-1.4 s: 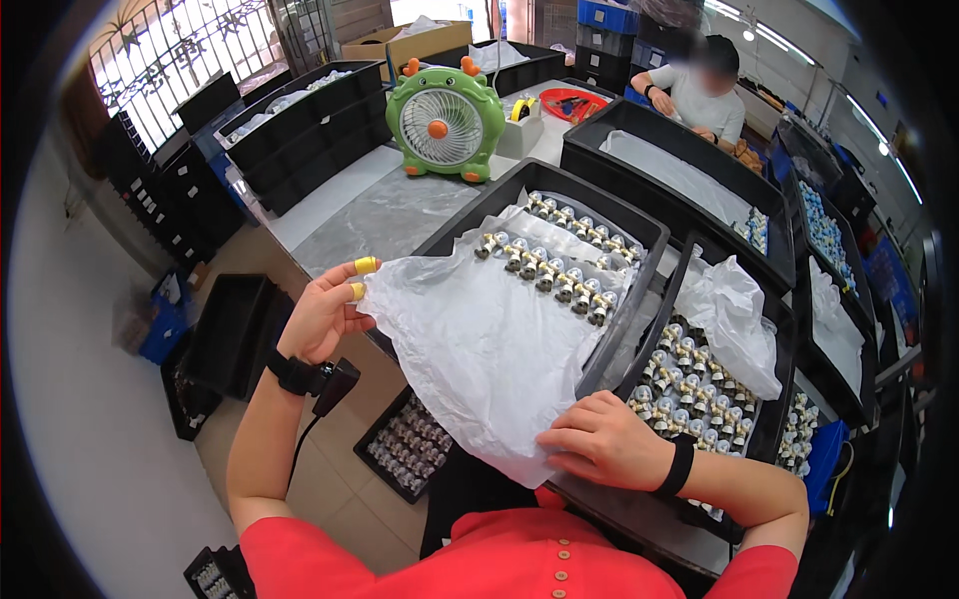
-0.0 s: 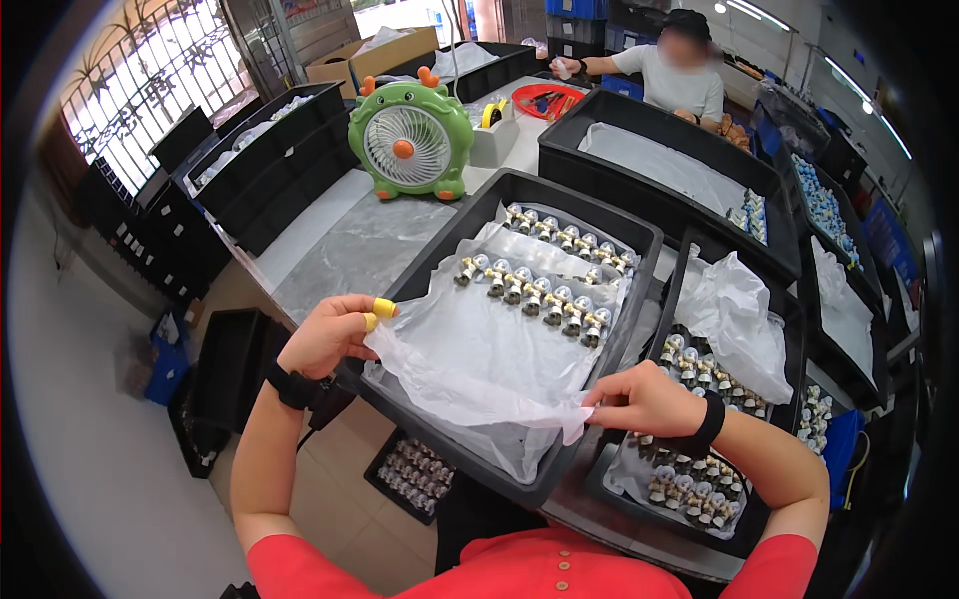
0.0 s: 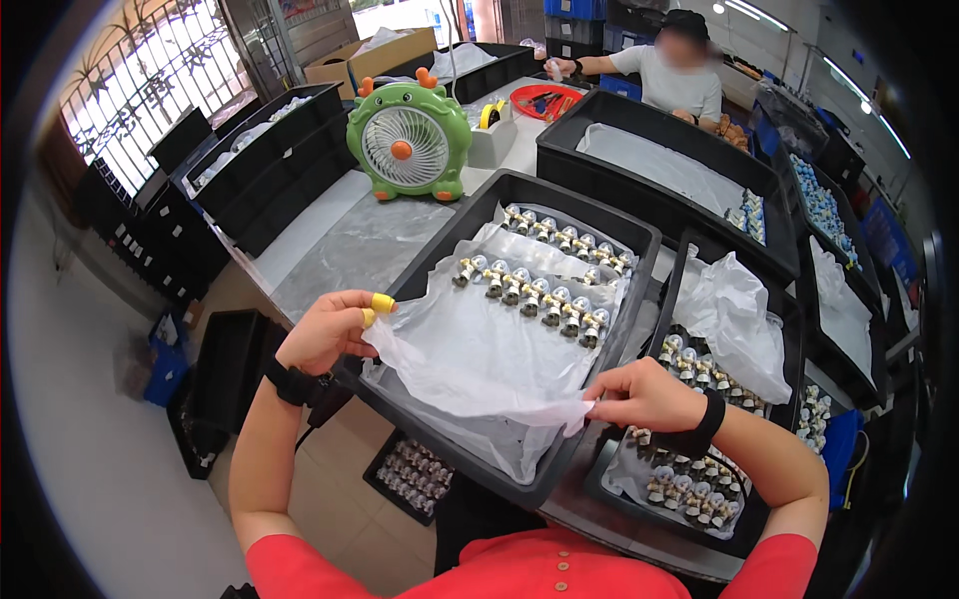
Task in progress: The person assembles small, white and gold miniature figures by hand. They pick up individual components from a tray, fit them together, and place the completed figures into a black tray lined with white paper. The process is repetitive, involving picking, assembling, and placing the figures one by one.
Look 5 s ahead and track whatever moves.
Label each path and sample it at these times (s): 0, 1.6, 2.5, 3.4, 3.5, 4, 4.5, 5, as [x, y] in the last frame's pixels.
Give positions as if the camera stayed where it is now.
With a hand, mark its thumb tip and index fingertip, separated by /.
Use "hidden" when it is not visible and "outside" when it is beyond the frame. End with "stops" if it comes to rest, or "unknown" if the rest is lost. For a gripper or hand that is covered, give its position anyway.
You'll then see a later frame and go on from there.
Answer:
white tissue paper sheet: [482, 364] [557, 244] [549, 247] [563, 257] stops
white and gold miniature figure: hidden [644, 427] [644, 427] [634, 415] [631, 418] [706, 376] stops
left hand: [369, 315]/[391, 305] [532, 281]/[524, 251] [581, 278]/[590, 246] [641, 320]/[644, 306] [657, 338]/[664, 326] [693, 369]/[704, 355] [693, 383]/[697, 351] [690, 376]/[705, 350]
right hand: [595, 406]/[590, 401] [581, 327]/[585, 315] [696, 367]/[697, 340] [639, 442]/[632, 397] [637, 442]/[631, 398] [690, 405]/[722, 346] [684, 410]/[715, 350] [686, 418]/[725, 345]

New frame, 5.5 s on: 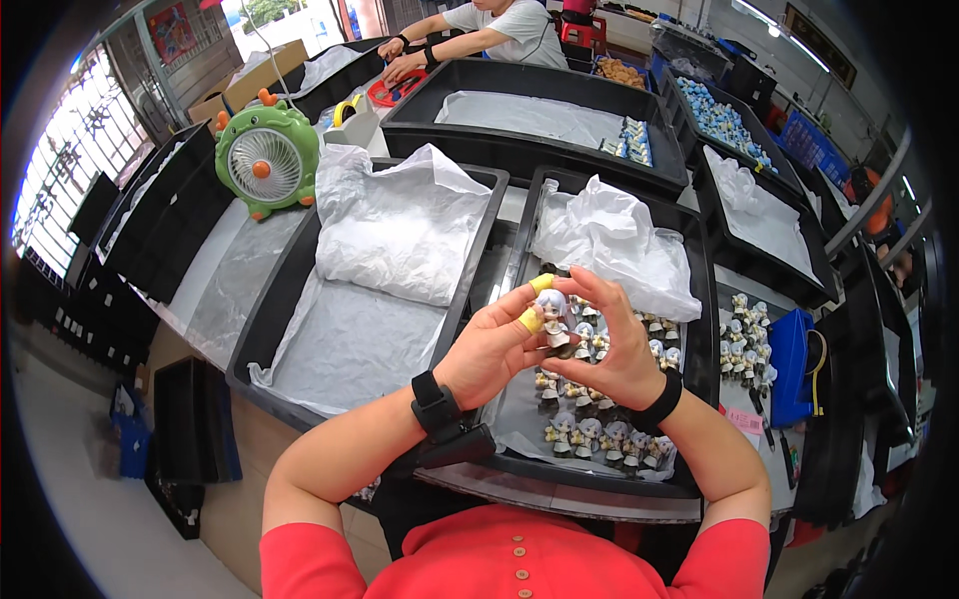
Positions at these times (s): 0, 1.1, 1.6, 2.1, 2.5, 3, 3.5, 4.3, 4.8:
left hand: [539, 310]/[558, 280] [531, 302]/[563, 285] [530, 313]/[556, 277] [530, 312]/[559, 280] [528, 297]/[558, 279] [526, 300]/[556, 277] [530, 301]/[557, 276] [535, 302]/[552, 280] [528, 295]/[535, 266]
right hand: [552, 363]/[576, 269] [543, 373]/[570, 270] [545, 373]/[574, 269] [546, 377]/[570, 270] [566, 330]/[565, 271] [570, 338]/[562, 277] [546, 379]/[570, 271] [552, 364]/[558, 283] [563, 352]/[575, 279]

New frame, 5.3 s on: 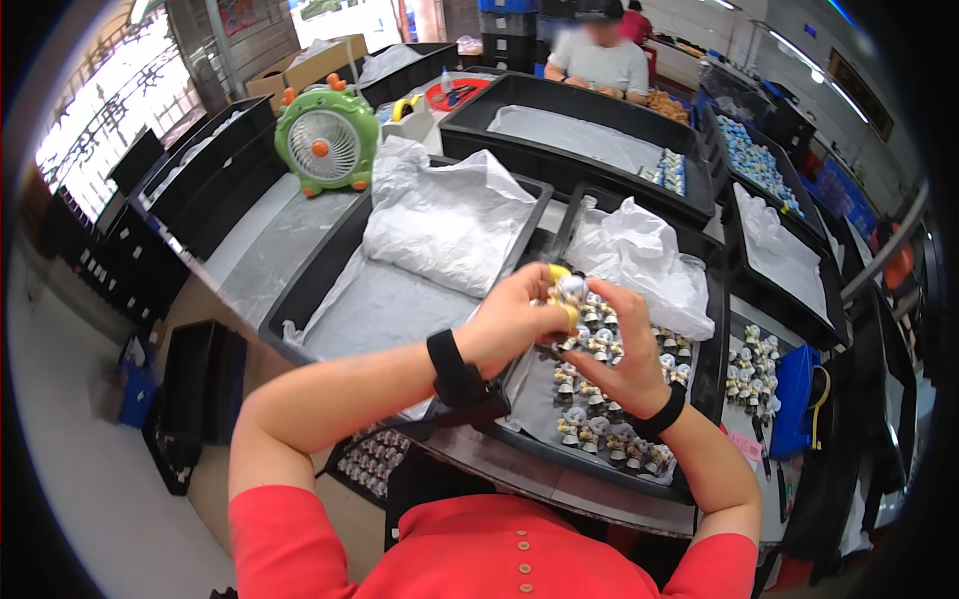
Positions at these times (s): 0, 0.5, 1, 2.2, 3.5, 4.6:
white and gold miniature figure: [568, 302] [448, 297] [480, 313] [483, 313] [475, 305] [475, 305]
white and gold miniature figure: [565, 380] [565, 380] [565, 380] [565, 380] [585, 318] [575, 310]
left hand: [574, 316]/[571, 284] [446, 305]/[446, 291] [475, 323]/[469, 312] [479, 309]/[476, 308] [562, 302]/[582, 300] [556, 292]/[579, 288]
right hand: [576, 353]/[597, 283] [599, 335]/[628, 264] [603, 330]/[625, 263] [608, 324]/[615, 277] [582, 358]/[611, 271] [574, 347]/[605, 264]

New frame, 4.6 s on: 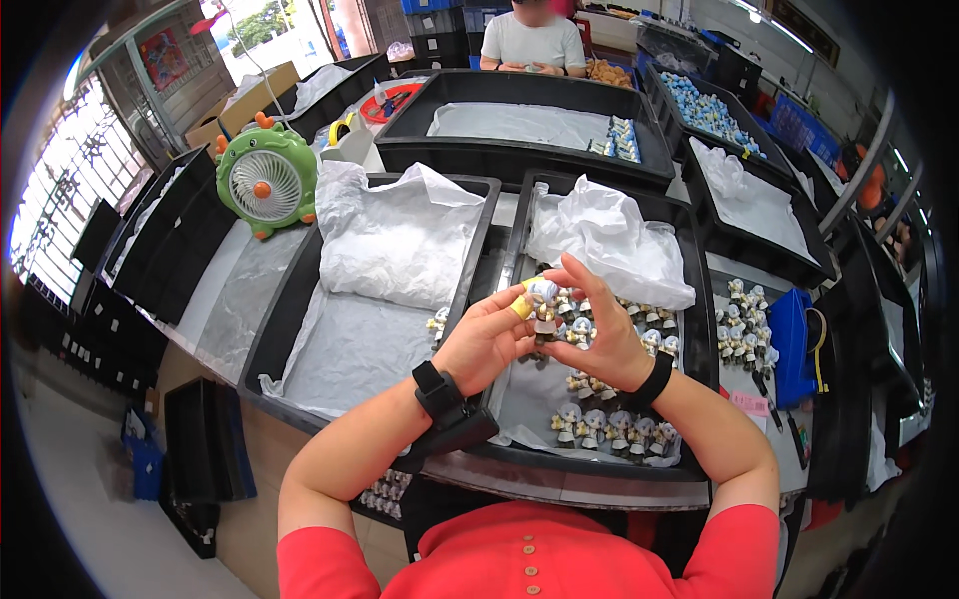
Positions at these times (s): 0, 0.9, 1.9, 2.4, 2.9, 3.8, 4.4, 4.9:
white and gold miniature figure: [544, 308] [545, 310] [550, 324] [544, 333] [550, 332] [544, 324] [540, 318] [537, 335]
left hand: [520, 294]/[545, 284] [524, 298]/[544, 281] [536, 308]/[549, 295] [562, 344]/[567, 308] [524, 291]/[572, 302] [522, 299]/[561, 299] [513, 288]/[557, 290] [516, 298]/[558, 305]
right hand: [550, 346]/[565, 255] [550, 354]/[571, 255] [548, 354]/[548, 276] [534, 376]/[551, 289] [538, 380]/[567, 266] [541, 367]/[549, 321] [591, 312]/[591, 302] [753, 378]/[751, 377]

